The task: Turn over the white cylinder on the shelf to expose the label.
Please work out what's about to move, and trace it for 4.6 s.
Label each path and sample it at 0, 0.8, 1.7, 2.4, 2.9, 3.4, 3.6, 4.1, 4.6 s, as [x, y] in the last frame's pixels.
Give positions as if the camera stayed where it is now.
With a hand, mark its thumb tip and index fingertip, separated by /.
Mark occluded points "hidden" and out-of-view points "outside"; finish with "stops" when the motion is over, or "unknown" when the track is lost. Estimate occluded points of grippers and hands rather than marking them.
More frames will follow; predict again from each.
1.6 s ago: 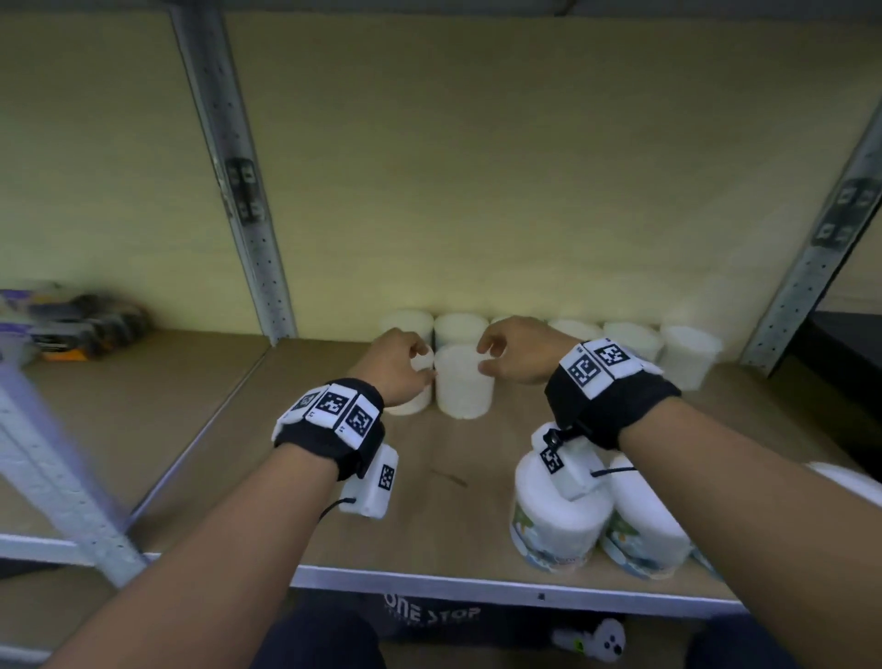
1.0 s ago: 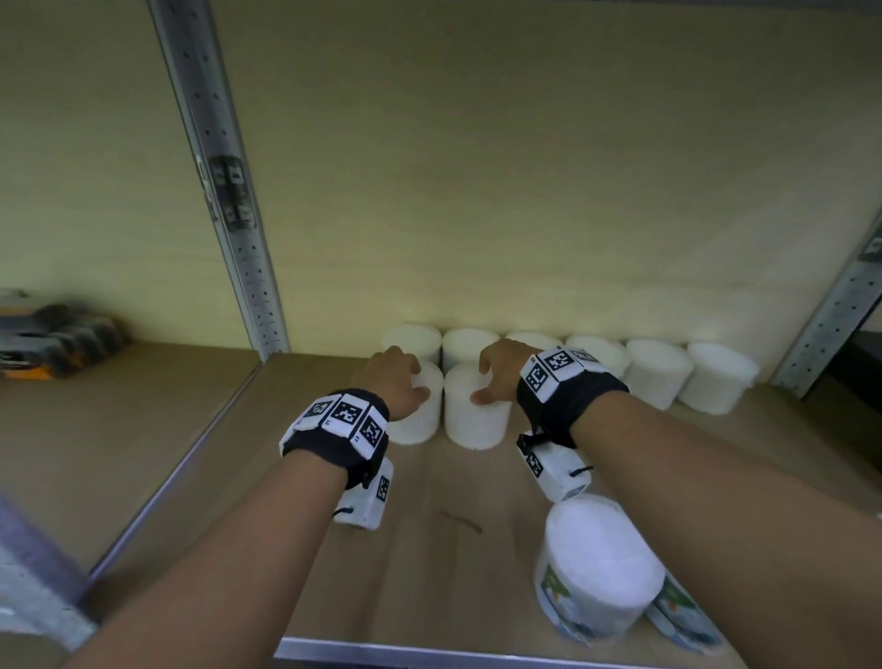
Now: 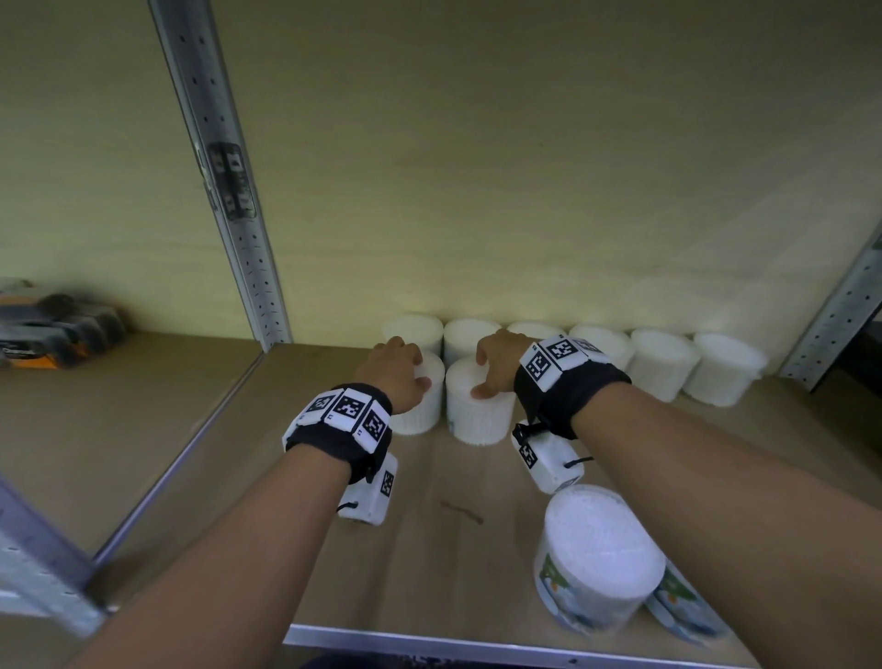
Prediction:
left hand: [428, 377]/[417, 357] [428, 378]/[417, 357] [427, 377]/[417, 359] [427, 378]/[417, 358] [427, 379]/[417, 358] [392, 374]/[427, 361] [428, 369]/[413, 351] [397, 373]/[437, 354] [429, 373]/[417, 351]
right hand: [470, 392]/[489, 363] [464, 394]/[486, 366] [459, 407]/[483, 365] [451, 402]/[483, 364] [479, 399]/[474, 357] [486, 393]/[477, 356] [461, 401]/[472, 361] [481, 398]/[475, 360] [482, 393]/[476, 357]

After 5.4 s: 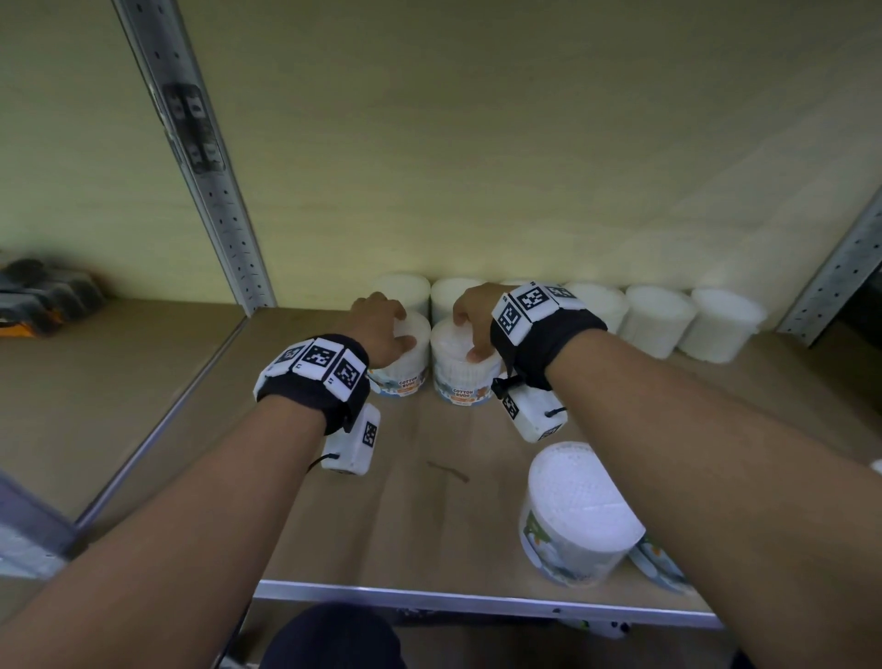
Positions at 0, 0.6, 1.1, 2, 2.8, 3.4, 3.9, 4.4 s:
white cylindrical cotton swab tub: [401, 361] [396, 363] [359, 438] [364, 521] [373, 540] hidden hidden hidden
white cylindrical cotton swab tub: [464, 364] [463, 368] [442, 444] [469, 519] [476, 513] hidden hidden hidden
left hand: [412, 337]/[400, 312] [394, 347]/[411, 317] [360, 422]/[385, 383] [373, 506]/[397, 456] [520, 373]/[517, 339] [704, 311]/[688, 287] [694, 307]/[673, 286] [688, 314]/[669, 291]
right hand: [470, 353]/[464, 314] [477, 357]/[468, 320] [444, 431]/[438, 386] [481, 528]/[457, 450] [604, 382]/[593, 358] [761, 322]/[757, 308] [729, 306]/[742, 298] [704, 311]/[731, 307]

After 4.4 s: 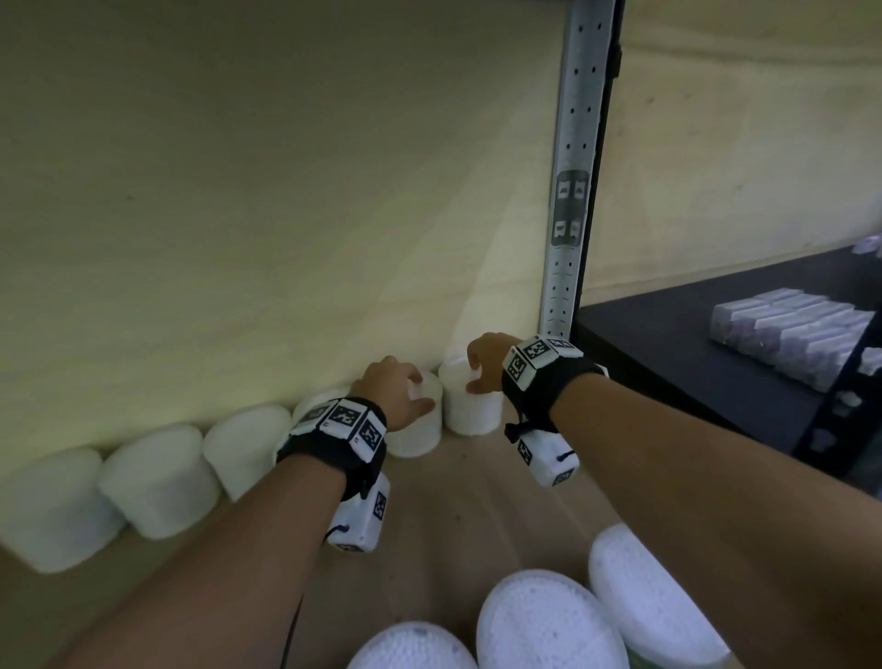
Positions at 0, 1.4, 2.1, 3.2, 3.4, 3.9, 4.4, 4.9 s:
left hand: [432, 400]/[416, 376] [432, 401]/[412, 379] [432, 400]/[412, 380] [431, 402]/[411, 380] [432, 404]/[412, 381] [431, 401]/[412, 380] [432, 402]/[414, 380] [404, 409]/[425, 384]
right hand: [455, 386]/[483, 371] [484, 388]/[470, 362] [479, 389]/[471, 365] [460, 386]/[473, 361] [464, 386]/[472, 361] [460, 381]/[469, 356] [470, 388]/[465, 361] [469, 389]/[465, 364]

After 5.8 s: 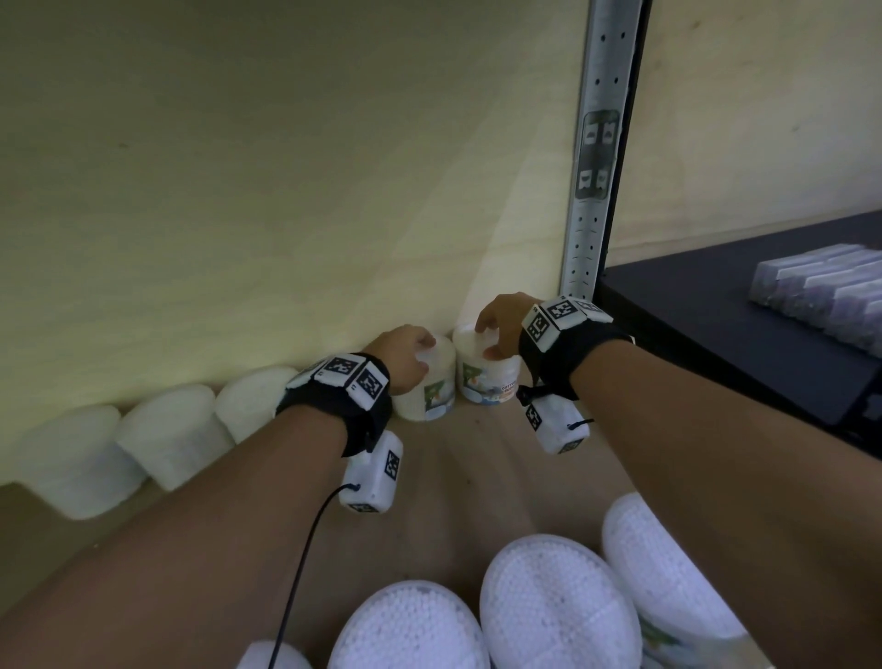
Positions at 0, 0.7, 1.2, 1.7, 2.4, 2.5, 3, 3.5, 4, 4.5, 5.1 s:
white cylindrical cotton swab tub: [426, 382] [431, 385] [430, 384] [430, 384] [463, 450] [469, 463] [504, 500] [479, 514] stops
white cylindrical cotton swab tub: [487, 367] [487, 368] [487, 368] [486, 371] [534, 432] [543, 446] [583, 478] [581, 504] [581, 504] hidden hidden
white cylindrical cotton swab tub: [255, 399] [255, 399] [255, 399] [255, 399] [255, 399] [255, 399] [255, 399] [255, 399] [255, 399] [263, 427] [262, 427]
white cylindrical cotton swab tub: [326, 376] [326, 376] [326, 376] [326, 376] [326, 376] [326, 376] [326, 376] [326, 376] [326, 376] [330, 405] [330, 406]
left hand: [422, 361]/[429, 337] [439, 357]/[419, 338] [435, 345]/[413, 333] [439, 358]/[415, 343] [485, 431]/[455, 406] [493, 443]/[461, 419] [527, 507]/[493, 475] [467, 467]/[448, 446] [297, 415]/[294, 383] [269, 401]/[262, 378] [271, 402]/[263, 380]
right hand: [481, 357]/[479, 330] [482, 356]/[479, 333] [485, 356]/[480, 333] [480, 362]/[486, 336] [505, 418]/[541, 390] [518, 435]/[553, 396] [573, 479]/[576, 423] [544, 434]/[549, 411] [385, 391]/[387, 371] [320, 382]/[350, 357] [328, 385]/[349, 357]

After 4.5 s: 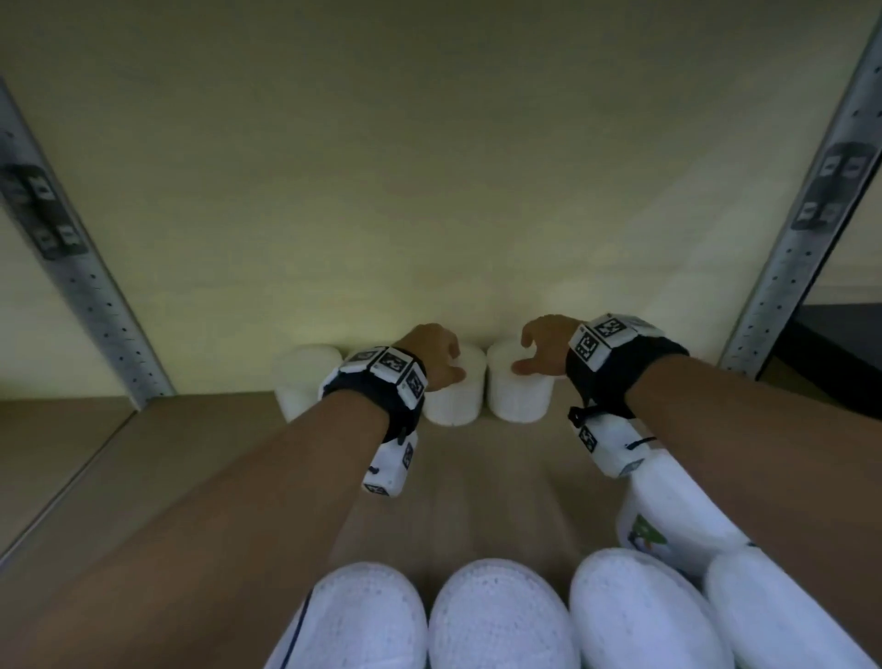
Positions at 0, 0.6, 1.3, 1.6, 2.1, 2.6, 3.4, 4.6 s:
left hand: [464, 370]/[452, 348] [465, 370]/[453, 351] [464, 371]/[453, 352] [464, 371]/[453, 353] [464, 371]/[454, 352] [463, 371]/[453, 352] [464, 370]/[454, 352] [435, 362]/[466, 351]
right hand: [508, 362]/[528, 345] [513, 366]/[527, 346] [508, 363]/[530, 334] [537, 362]/[514, 343] [511, 368]/[523, 340] [504, 366]/[532, 351] [507, 375]/[520, 344] [518, 372]/[514, 342]

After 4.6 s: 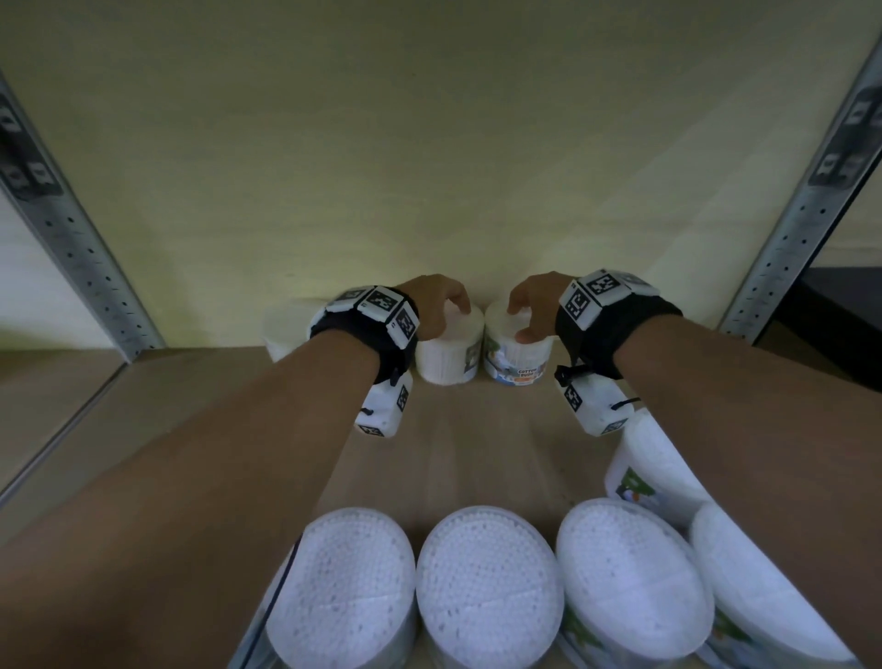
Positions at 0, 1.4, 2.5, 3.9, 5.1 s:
white cylindrical cotton swab tub: [449, 348] [449, 347] [451, 361] [460, 449] [490, 468]
white cylindrical cotton swab tub: [517, 346] [516, 347] [522, 363] [562, 455] [579, 473]
white cylindrical cotton swab tub: [289, 327] [289, 327] [289, 327] [289, 327] [296, 349]
white cylindrical cotton swab tub: [360, 311] [360, 311] [360, 311] [360, 311] [368, 346]
left hand: [430, 317]/[462, 308] [440, 326]/[460, 305] [470, 349]/[462, 323] [490, 469]/[482, 429] [308, 329]/[308, 309]
right hand: [515, 330]/[511, 300] [515, 336]/[512, 307] [522, 348]/[518, 316] [571, 478]/[569, 444] [356, 335]/[387, 311]

